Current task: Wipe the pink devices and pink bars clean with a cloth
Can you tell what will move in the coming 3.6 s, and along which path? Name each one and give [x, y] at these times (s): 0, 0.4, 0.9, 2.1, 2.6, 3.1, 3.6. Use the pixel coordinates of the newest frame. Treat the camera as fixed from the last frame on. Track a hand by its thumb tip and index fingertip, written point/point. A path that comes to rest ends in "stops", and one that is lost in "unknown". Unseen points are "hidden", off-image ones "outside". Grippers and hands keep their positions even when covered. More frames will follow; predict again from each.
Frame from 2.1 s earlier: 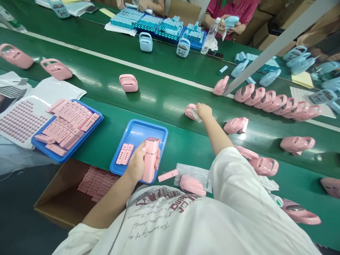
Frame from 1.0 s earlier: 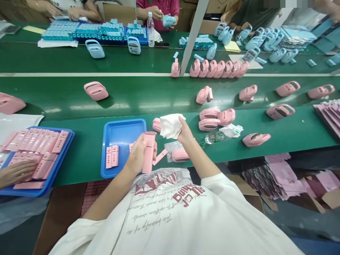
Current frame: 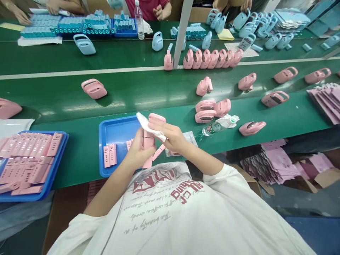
white cloth: [149, 127] [144, 131] [145, 131] [157, 160] [172, 154] [162, 138] hidden
pink bar: [148, 147] [144, 155] [147, 158] [128, 129] [124, 136] [127, 140] [134, 140]
left hand: [159, 146]/[153, 128] [158, 145]/[152, 125] [160, 147]/[154, 126] [124, 124]/[119, 116] [106, 119]/[126, 120] [122, 126]/[130, 122] [132, 128]/[135, 123]
right hand: [157, 139]/[144, 131] [157, 135]/[147, 129] [152, 140]/[138, 132] [140, 151]/[140, 152] [156, 148]/[157, 134] [166, 130]/[165, 132] unknown

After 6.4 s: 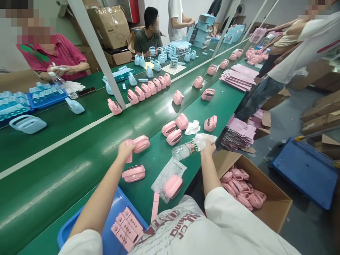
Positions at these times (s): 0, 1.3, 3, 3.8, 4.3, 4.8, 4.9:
white cloth: [203, 140] [125, 211] [149, 206] [145, 248] [149, 244] [152, 205] [143, 244]
pink bar: [129, 151] hidden hidden hidden hidden outside hidden
pink device with handle: [140, 145] [158, 155] stops
right hand: [210, 132]/[209, 132] [138, 226]/[120, 221] [165, 201]/[148, 209] outside/[144, 251] [155, 239]/[149, 235] [157, 207]/[139, 209] [152, 249]/[133, 241]

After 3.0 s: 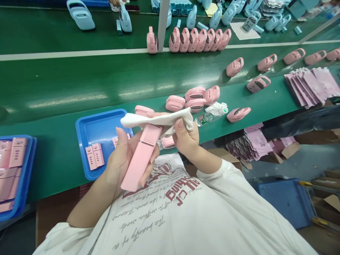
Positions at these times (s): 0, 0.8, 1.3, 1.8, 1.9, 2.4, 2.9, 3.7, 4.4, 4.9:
white cloth: [158, 120] [146, 137] [151, 137] [165, 115] [147, 133] [154, 117] [145, 135] [144, 127] [159, 116] [172, 123]
pink bar: hidden hidden hidden hidden hidden hidden hidden hidden [149, 128] [145, 134]
left hand: [118, 126]/[163, 130] [133, 127]/[159, 156] [133, 125]/[157, 158] [112, 123]/[156, 129] [116, 122]/[158, 132] [129, 128]/[159, 145] [133, 134]/[155, 144] [137, 119]/[146, 127] [150, 138]/[148, 130] [149, 119]/[143, 116]
right hand: [175, 122]/[154, 125] [157, 148]/[144, 141] [163, 130]/[150, 137] [170, 117]/[152, 113] [154, 138]/[139, 128] [172, 100]/[163, 119] [149, 138]/[132, 136] [145, 130]/[133, 114] [155, 109]/[153, 115] [180, 113]/[175, 114]

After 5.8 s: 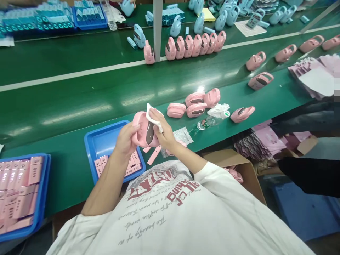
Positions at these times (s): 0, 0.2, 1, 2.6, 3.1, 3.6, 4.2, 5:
white cloth: [154, 118] [148, 131] [160, 155] [154, 110] [157, 139] [160, 130] [152, 134] [127, 143]
pink bar: [147, 149] [147, 149] [147, 149] [147, 149] [147, 146] [146, 111] [142, 96] [142, 96]
pink device with handle: [145, 130] [142, 133] [133, 145] [128, 126] [117, 112] [108, 100] [116, 99] [116, 99]
pink bar: [122, 157] [122, 157] [122, 157] [122, 157] [122, 157] [122, 157] [117, 158] [123, 179]
right hand: [150, 132]/[142, 122] [146, 150]/[136, 142] [163, 137]/[152, 130] [156, 117]/[148, 115] [149, 138]/[151, 137] [151, 118]/[153, 116] unknown

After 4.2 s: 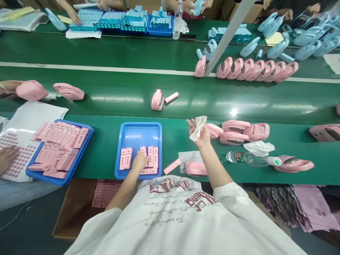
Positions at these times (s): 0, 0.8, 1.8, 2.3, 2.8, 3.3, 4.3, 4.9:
white cloth: [180, 144] [163, 150] [185, 145] [182, 147] [162, 160] [175, 149] hidden [179, 151]
pink bar: [143, 154] [161, 186] [167, 173] [169, 166] [159, 181] [168, 164] [174, 160] [174, 160]
pink bar: [150, 157] hidden hidden hidden hidden hidden [149, 153] [174, 173]
left hand: [148, 159]/[144, 153] [142, 147]/[171, 150] unknown

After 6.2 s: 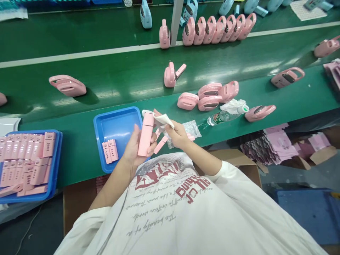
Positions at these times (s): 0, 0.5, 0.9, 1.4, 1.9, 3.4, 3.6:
white cloth: [160, 120] [174, 126] [175, 127] [167, 124] [161, 107] [158, 139] [168, 124]
pink bar: [113, 150] [113, 150] [109, 149] [128, 140] [141, 137] [150, 130] [153, 132]
left hand: [137, 119]/[156, 129] [158, 133]/[157, 133] [124, 149]/[119, 147] [135, 142]/[134, 140] [136, 133]/[149, 136] [156, 134]/[154, 130] [159, 136]/[153, 131]
right hand: [164, 126]/[152, 122] [183, 116]/[178, 115] [181, 118]/[177, 116] [171, 116]/[167, 118] [163, 114]/[158, 110] [157, 136]/[156, 141] [170, 121]/[170, 128]

